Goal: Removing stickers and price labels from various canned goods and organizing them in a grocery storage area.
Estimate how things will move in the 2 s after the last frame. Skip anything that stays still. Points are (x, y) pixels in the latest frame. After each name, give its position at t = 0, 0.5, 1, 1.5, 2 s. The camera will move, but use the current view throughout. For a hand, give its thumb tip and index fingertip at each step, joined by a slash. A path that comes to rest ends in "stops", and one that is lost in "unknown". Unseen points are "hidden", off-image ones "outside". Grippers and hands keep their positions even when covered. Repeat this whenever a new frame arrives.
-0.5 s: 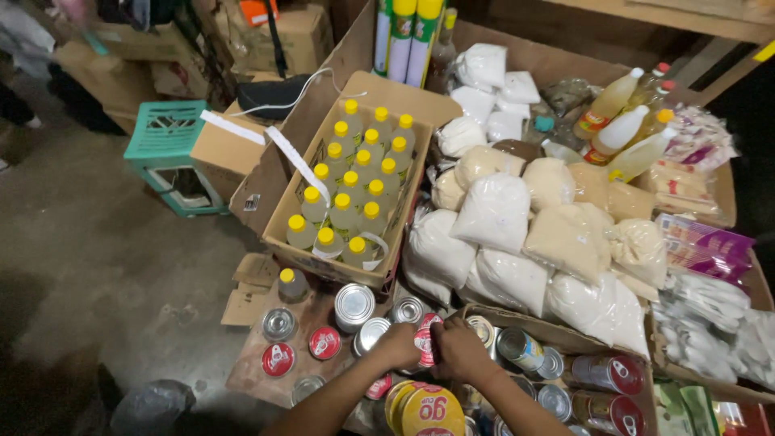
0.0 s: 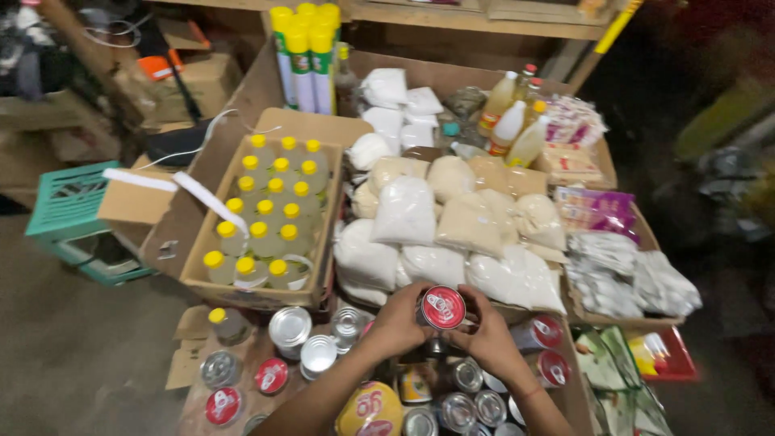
short can with red pull-tab lid: (441, 310) (539, 329) (548, 360) (562, 364) (572, 407)
left hand: (438, 333)/(435, 288) (538, 354)/(525, 303) (545, 357)/(538, 349) (545, 349)/(554, 357) (562, 425)/(571, 380)
right hand: (445, 335)/(458, 288) (548, 356)/(561, 322) (575, 386)/(574, 352) (597, 385)/(583, 356) (564, 431)/(579, 384)

